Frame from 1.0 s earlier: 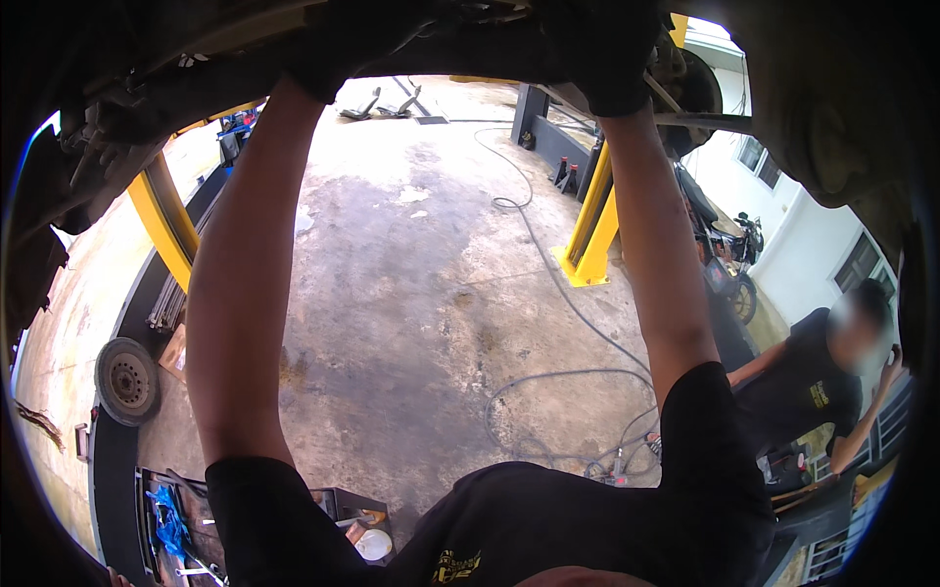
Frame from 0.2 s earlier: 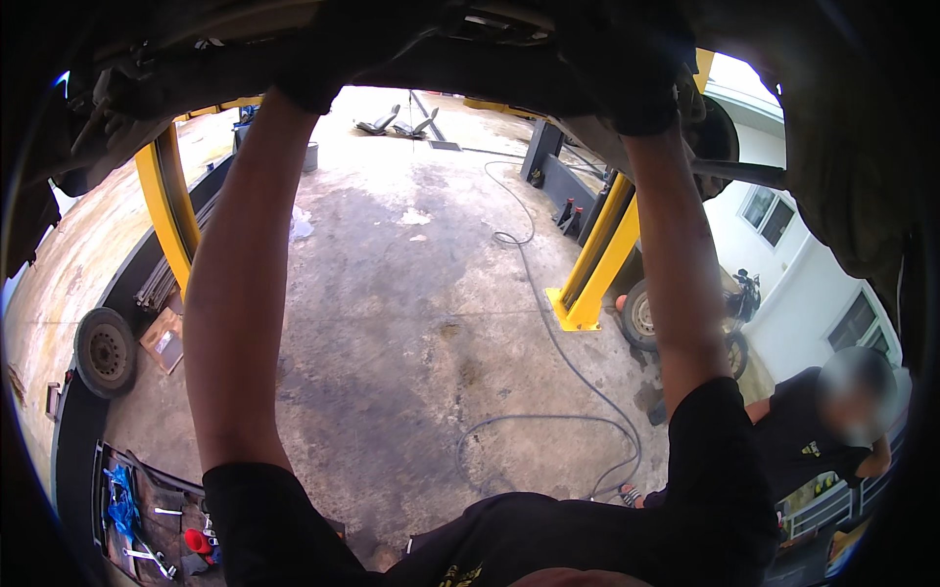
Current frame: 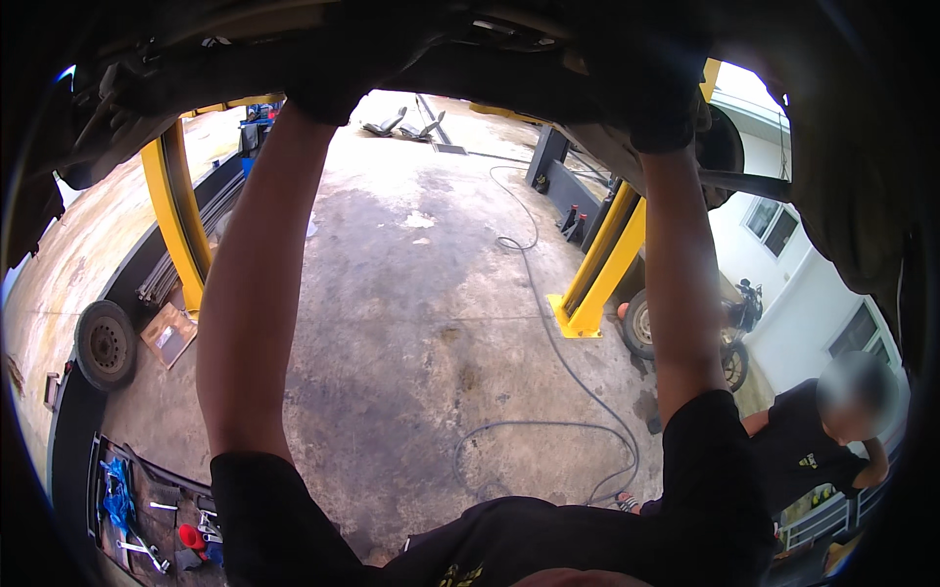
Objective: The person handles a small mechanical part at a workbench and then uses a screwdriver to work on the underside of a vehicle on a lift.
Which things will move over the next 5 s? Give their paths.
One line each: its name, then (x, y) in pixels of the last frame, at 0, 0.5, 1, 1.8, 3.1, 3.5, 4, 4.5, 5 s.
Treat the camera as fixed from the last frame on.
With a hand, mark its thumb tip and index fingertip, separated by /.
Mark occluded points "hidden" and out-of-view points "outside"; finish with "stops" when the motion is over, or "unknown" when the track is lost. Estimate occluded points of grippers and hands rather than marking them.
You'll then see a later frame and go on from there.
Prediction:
blue-handled screwdriver: hidden (524, 76) (536, 60) (565, 72) (472, 51) (577, 109) (599, 163) (568, 152) (574, 134)
left hand: outside outside (400, 11)/outside (456, 55)/(491, 17) (360, 5)/outside (546, 88)/(548, 54) outside (521, 3)/outside outside
right hand: outside (562, 120)/(544, 85) (559, 103)/(552, 62) (581, 126)/(554, 76) (466, 123)/(463, 75) (564, 189)/(549, 154) (588, 230)/(576, 205) (560, 220)/(547, 195) (551, 189)/(545, 165)

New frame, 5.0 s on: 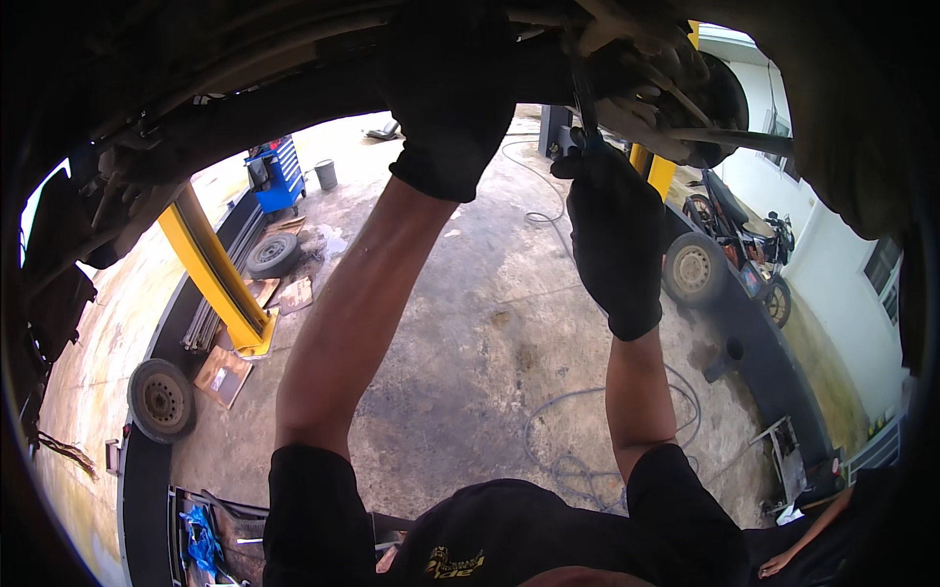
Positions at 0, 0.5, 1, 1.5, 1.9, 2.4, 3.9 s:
blue-handled screwdriver: (589, 123) (590, 114) (566, 96) (573, 83) (569, 97) (567, 96) (520, 56)
left hand: (483, 8)/outside outside outside outside (490, 3)/(492, 3) outside outside
right hand: (580, 179)/(570, 158) (577, 171)/(561, 151) (560, 161)/(545, 125) (552, 158)/(545, 106) (549, 169)/(538, 131) (538, 162)/(526, 153) (553, 93)/(518, 53)

